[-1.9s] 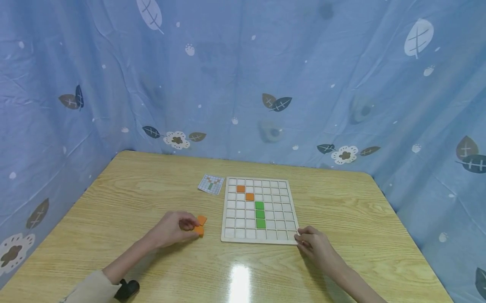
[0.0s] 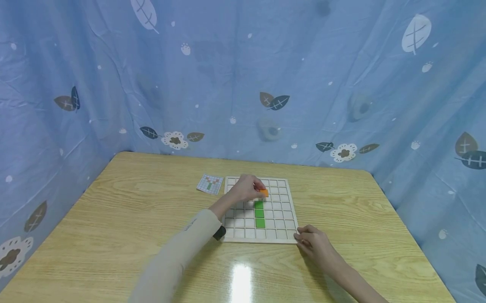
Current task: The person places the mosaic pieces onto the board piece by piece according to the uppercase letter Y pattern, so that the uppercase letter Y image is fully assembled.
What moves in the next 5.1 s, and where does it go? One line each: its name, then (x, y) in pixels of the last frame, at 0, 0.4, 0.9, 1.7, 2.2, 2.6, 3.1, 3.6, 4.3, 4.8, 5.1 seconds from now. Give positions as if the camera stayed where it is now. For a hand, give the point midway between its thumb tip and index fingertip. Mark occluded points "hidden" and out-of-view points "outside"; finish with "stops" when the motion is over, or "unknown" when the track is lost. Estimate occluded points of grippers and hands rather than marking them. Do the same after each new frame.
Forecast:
left hand: (267, 195) (269, 197) (270, 198) (267, 198) (264, 194) (252, 192) (228, 202) (205, 217) (200, 221) (204, 221) (208, 219)

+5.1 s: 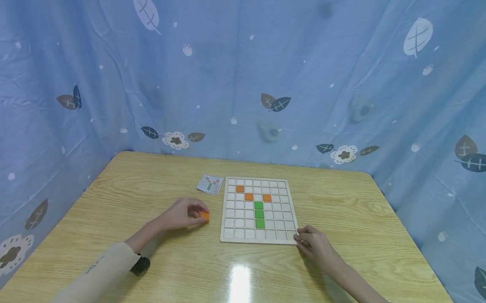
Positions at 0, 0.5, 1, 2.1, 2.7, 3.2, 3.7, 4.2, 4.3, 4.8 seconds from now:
orange square mosaic tile: (204, 215) (207, 210) (218, 201) (231, 196) (249, 185) (264, 187) (270, 182) (274, 184) (275, 186) (275, 189)
left hand: (209, 219) (209, 213) (219, 202) (234, 200) (253, 188) (269, 189) (275, 184) (279, 186) (280, 188) (280, 190)

